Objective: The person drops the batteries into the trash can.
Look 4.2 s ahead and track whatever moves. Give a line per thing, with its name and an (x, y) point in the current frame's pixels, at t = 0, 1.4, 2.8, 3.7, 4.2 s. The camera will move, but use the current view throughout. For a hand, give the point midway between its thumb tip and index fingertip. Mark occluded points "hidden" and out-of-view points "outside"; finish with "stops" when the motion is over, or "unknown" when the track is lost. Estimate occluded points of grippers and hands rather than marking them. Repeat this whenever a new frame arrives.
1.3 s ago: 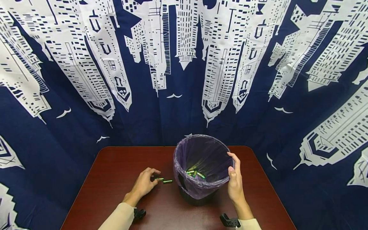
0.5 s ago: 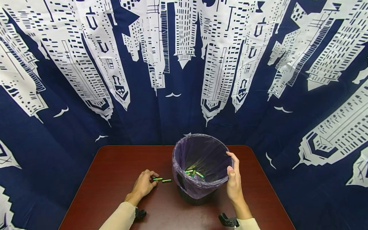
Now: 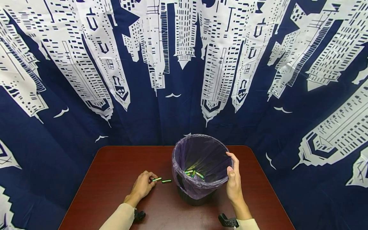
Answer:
green and black battery: (157, 180) (155, 177) (161, 154) (179, 139) (191, 134)
left hand: (161, 180) (159, 178) (164, 155) (183, 140) (195, 135)
right hand: (233, 160) (233, 160) (221, 153) stops

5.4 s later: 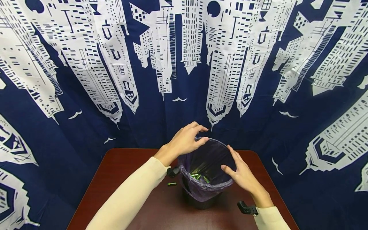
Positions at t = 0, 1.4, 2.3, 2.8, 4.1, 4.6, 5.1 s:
left hand: (211, 135) (189, 144) (175, 157) (174, 169) (175, 185) stops

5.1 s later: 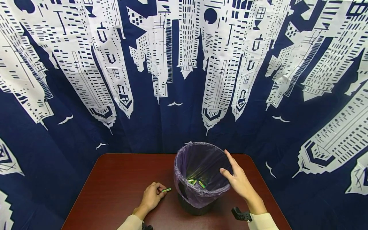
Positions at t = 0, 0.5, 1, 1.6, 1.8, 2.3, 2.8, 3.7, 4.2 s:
green and black battery: (167, 190) (166, 189) (163, 185) (161, 178) (161, 174) (160, 165) (163, 156) (174, 145) (186, 140)
left hand: (170, 192) (170, 190) (167, 187) (164, 180) (164, 176) (163, 167) (166, 158) (176, 147) (187, 142)

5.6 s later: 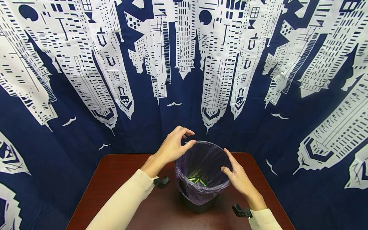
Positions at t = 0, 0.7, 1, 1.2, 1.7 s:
left hand: (198, 138) (187, 146) (178, 151) (173, 155) (165, 165)

